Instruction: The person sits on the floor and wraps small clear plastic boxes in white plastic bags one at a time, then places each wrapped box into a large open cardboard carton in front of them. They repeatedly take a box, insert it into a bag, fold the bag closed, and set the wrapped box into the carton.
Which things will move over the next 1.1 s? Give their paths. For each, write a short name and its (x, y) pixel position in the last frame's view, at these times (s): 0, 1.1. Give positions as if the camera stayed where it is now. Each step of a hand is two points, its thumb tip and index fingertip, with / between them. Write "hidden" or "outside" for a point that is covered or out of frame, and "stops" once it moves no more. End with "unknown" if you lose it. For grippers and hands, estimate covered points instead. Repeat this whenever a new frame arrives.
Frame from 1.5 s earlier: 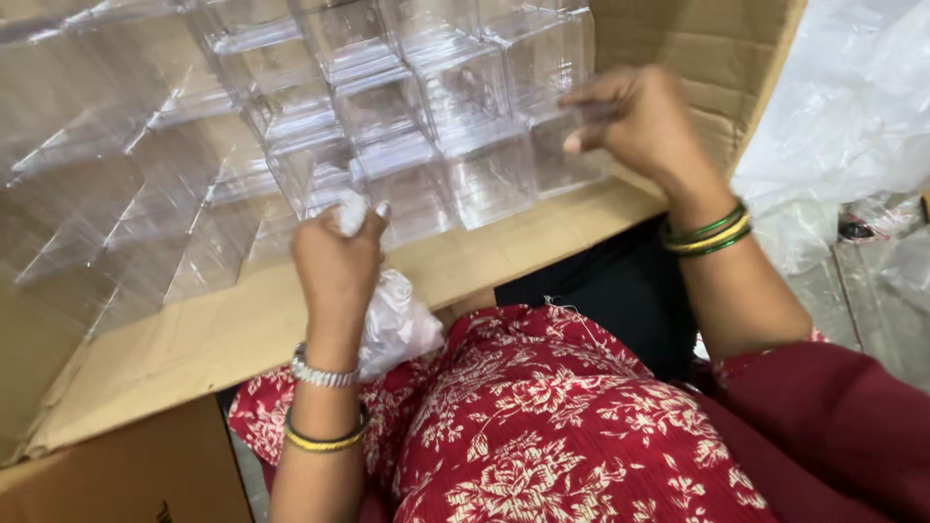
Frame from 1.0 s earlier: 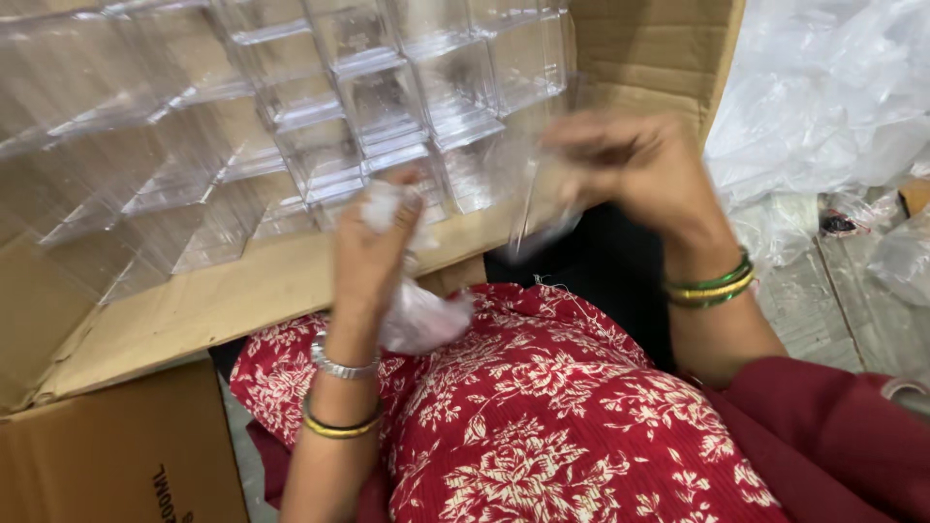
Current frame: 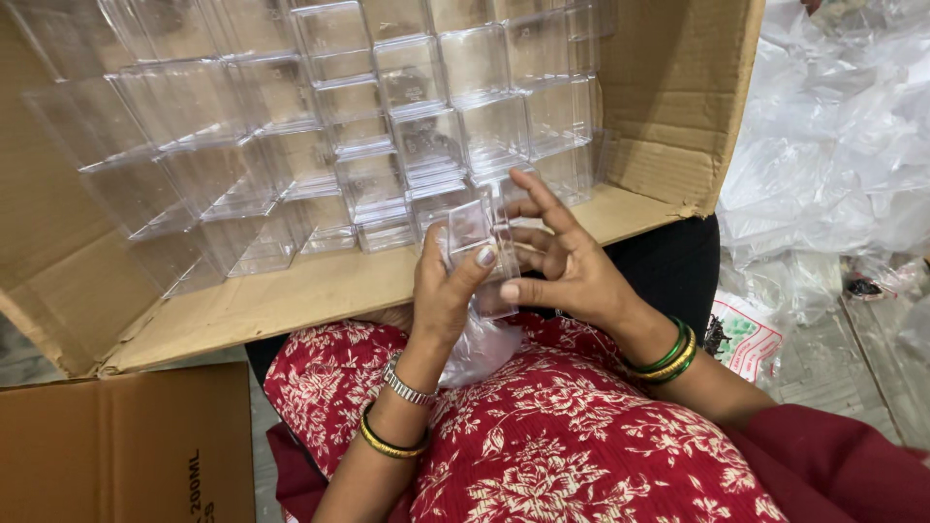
bunch of thin white plastic bags: (477, 346) (446, 324)
left hand: (484, 251)/(472, 217) (475, 243)/(458, 231)
right hand: (509, 295)/(511, 181) (491, 254)/(479, 196)

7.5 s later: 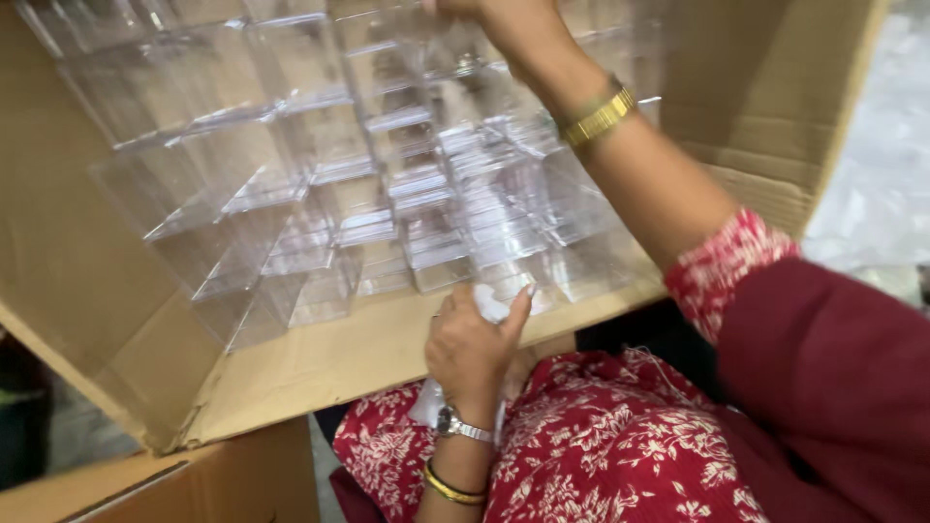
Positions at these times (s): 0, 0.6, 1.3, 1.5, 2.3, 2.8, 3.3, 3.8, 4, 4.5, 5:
bunch of thin white plastic bags: (487, 312) (546, 426) (547, 434) (551, 438) (550, 460) (519, 397) (551, 378) (555, 385) (539, 380) (531, 369) (528, 379)
small clear plastic box: hidden (558, 323) (552, 333) (557, 338) (564, 358) (553, 286) (564, 274) stops
thin white plastic bag: hidden hidden hidden hidden hidden hidden hidden hidden hidden (555, 359) (574, 362)
left hand: (526, 292)/(470, 298) (558, 358)/(537, 276) (545, 342)/(532, 284) (550, 347)/(536, 287) (565, 372)/(538, 301) (489, 318)/(467, 277) (488, 329)/(502, 271) (528, 331)/(499, 279) (466, 311)/(480, 272) (492, 313)/(471, 298) (519, 319)/(508, 312)

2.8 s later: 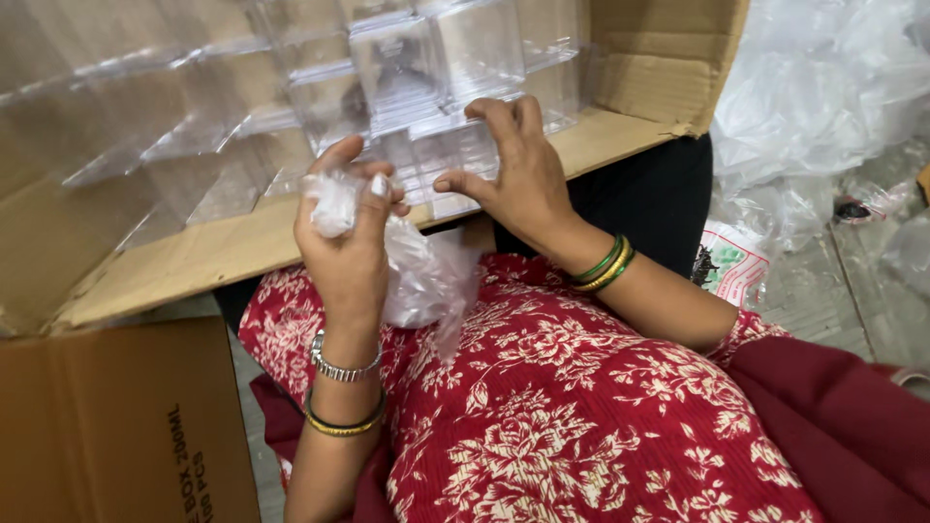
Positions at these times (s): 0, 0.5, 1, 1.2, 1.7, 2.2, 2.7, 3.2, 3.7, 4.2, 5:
bunch of thin white plastic bags: (414, 269) (441, 244) (449, 256) (433, 252) (430, 245) (426, 254) (429, 244) (446, 189) (443, 213) (469, 240) (451, 220)
small clear plastic box: (458, 167) (456, 141) (456, 141) (456, 141) (456, 141) (456, 141) (456, 141) (483, 138) (512, 180) (572, 284) (767, 83)
thin white plastic bag: hidden hidden hidden hidden (454, 233) (473, 237) (508, 228) (491, 182) (510, 205) (573, 283) (767, 85)
left hand: (378, 184)/(357, 145) (362, 182)/(388, 132) (416, 196)/(393, 149) (355, 178)/(377, 146) (386, 185)/(366, 172) (413, 190)/(404, 186) (446, 186)/(444, 185) (433, 117)/(423, 123) (453, 133)/(457, 150) (478, 163)/(481, 171) (443, 176)/(433, 156)
right hand: (438, 181)/(476, 105) (446, 206)/(437, 178) (448, 193)/(438, 183) (454, 218)/(446, 191) (475, 186)/(466, 181) (501, 160)/(495, 159) (569, 119)/(567, 113) (524, 103)/(508, 89) (556, 115)/(521, 104) (572, 205)/(544, 218) (770, 73)/(827, 61)

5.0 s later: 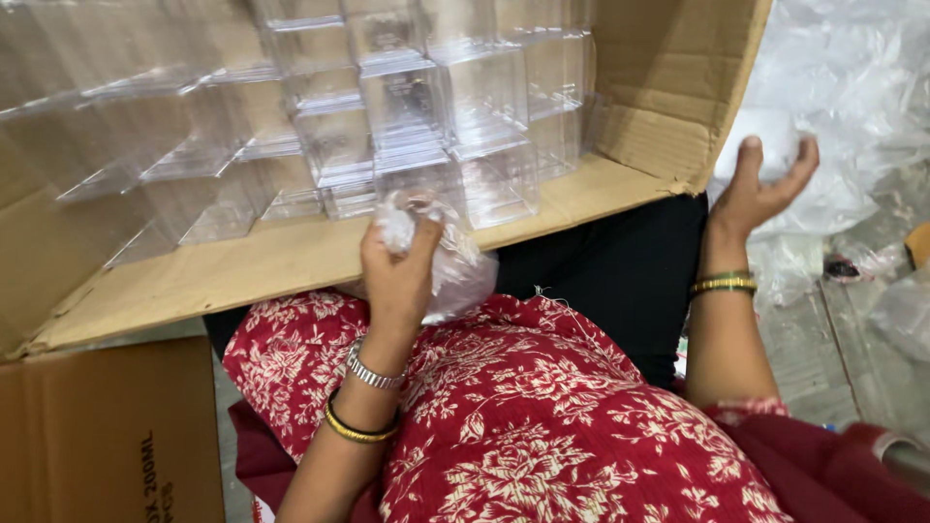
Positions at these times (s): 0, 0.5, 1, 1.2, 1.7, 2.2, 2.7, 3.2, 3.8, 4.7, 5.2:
bunch of thin white plastic bags: (443, 261) (399, 283) (397, 287) (401, 286) (397, 293) (400, 287) (390, 291) (387, 279) (457, 282) (441, 307) (460, 227)
small clear plastic box: (759, 145) (752, 155) (714, 238) (712, 204) hidden hidden hidden hidden hidden hidden hidden
thin white plastic bag: (759, 148) (751, 158) (714, 238) (711, 206) (730, 145) (728, 170) hidden hidden hidden hidden hidden
thin white plastic bag: hidden hidden hidden hidden hidden hidden hidden hidden hidden (497, 267) (490, 193)
left hand: (438, 218)/(429, 197) (386, 236)/(380, 224) (380, 236)/(372, 225) (386, 240)/(379, 229) (387, 243)/(383, 236) (396, 251)/(387, 232) (380, 246)/(374, 234) (382, 236)/(379, 221) (469, 248)/(469, 231) (438, 254)/(453, 253) (449, 171)/(435, 177)
right hand: (761, 135)/(816, 129) (749, 133)/(782, 137) (753, 240)/(725, 222) (760, 196)/(734, 191) (786, 155)/(717, 137) (799, 148)/(793, 158) (754, 113)/(779, 135) (717, 129)/(735, 164) (496, 252)/(498, 223) (570, 189)/(560, 200) (527, 172)/(510, 142)

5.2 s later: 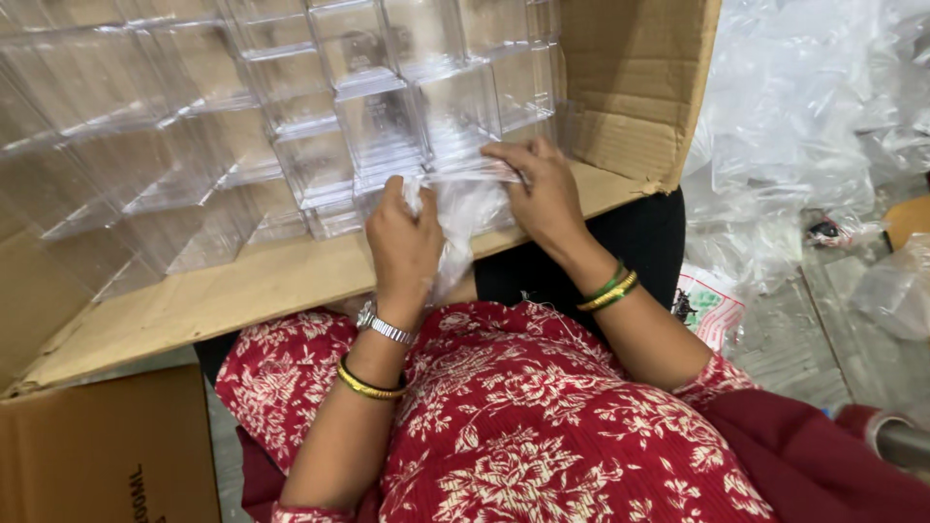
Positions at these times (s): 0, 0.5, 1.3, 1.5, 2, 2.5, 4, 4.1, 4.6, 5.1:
bunch of thin white plastic bags: (445, 240) (440, 264) (461, 285) (464, 275) (451, 281) (450, 295) (377, 256) (380, 256) (390, 263) (388, 251)
thin white plastic bag: (472, 203) (508, 242) (648, 219) (757, 150) (716, 162) hidden hidden hidden hidden hidden
small clear plastic box: (468, 182) (517, 221) (648, 219) (750, 146) (716, 163) hidden hidden hidden hidden hidden
thin white plastic bag: hidden hidden hidden hidden hidden hidden (403, 239) (404, 234) (413, 254) (416, 238)
left hand: (430, 184)/(417, 191) (471, 207)/(483, 216) (494, 232)/(480, 216) (465, 224)/(463, 190) (446, 222)/(438, 200) (443, 226)/(435, 216) (334, 185)/(328, 181) (339, 185)/(337, 181) (369, 199)/(367, 220) (357, 180)/(354, 178)
right hand: (508, 181)/(490, 151) (558, 182)/(526, 151) (676, 205)/(649, 186) (803, 158)/(794, 142) (702, 156)/(736, 148) (550, 201)/(546, 205) (437, 156)/(432, 156) (439, 159)/(432, 155) (464, 191)/(451, 200) (438, 166)/(429, 152)

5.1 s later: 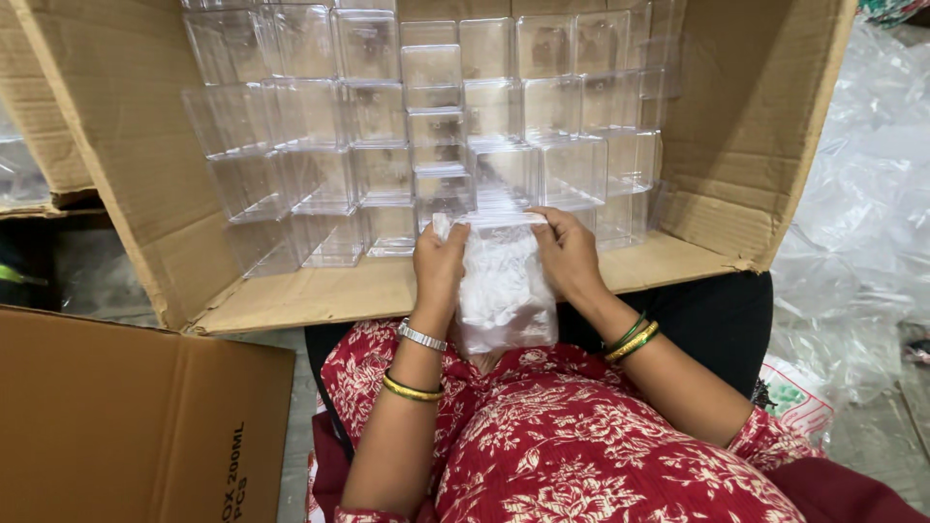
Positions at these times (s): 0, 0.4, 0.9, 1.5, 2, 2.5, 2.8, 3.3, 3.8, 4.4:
bunch of thin white plastic bags: (477, 291) (472, 306) (470, 320) (488, 285) (509, 293) (507, 295) (513, 314) (516, 323) (535, 322) (533, 254)
thin white plastic bag: (504, 283) (511, 288) (548, 310) (905, 286) (824, 241) hidden hidden hidden hidden hidden
small clear plastic box: (501, 240) (510, 262) (545, 303) (905, 286) (824, 241) hidden hidden hidden hidden hidden
thin white plastic bag: hidden hidden hidden hidden hidden hidden hidden (548, 313) (582, 309) (600, 159)
left hand: (465, 224)/(461, 222) (472, 237)/(477, 237) (498, 249)/(494, 261) (471, 222)/(492, 215) (504, 244)/(508, 235) (504, 233)/(505, 228) (521, 256)/(522, 243) (521, 268)/(514, 260) (532, 255)/(545, 270) (534, 171)/(514, 161)
right hand: (537, 224)/(530, 211) (550, 233)/(535, 209) (567, 246)/(542, 245) outside (913, 232)/(896, 230) (792, 185)/(791, 187) (532, 286)/(531, 267) (575, 263)/(578, 256) (648, 249)/(631, 252) (597, 169)/(589, 144)

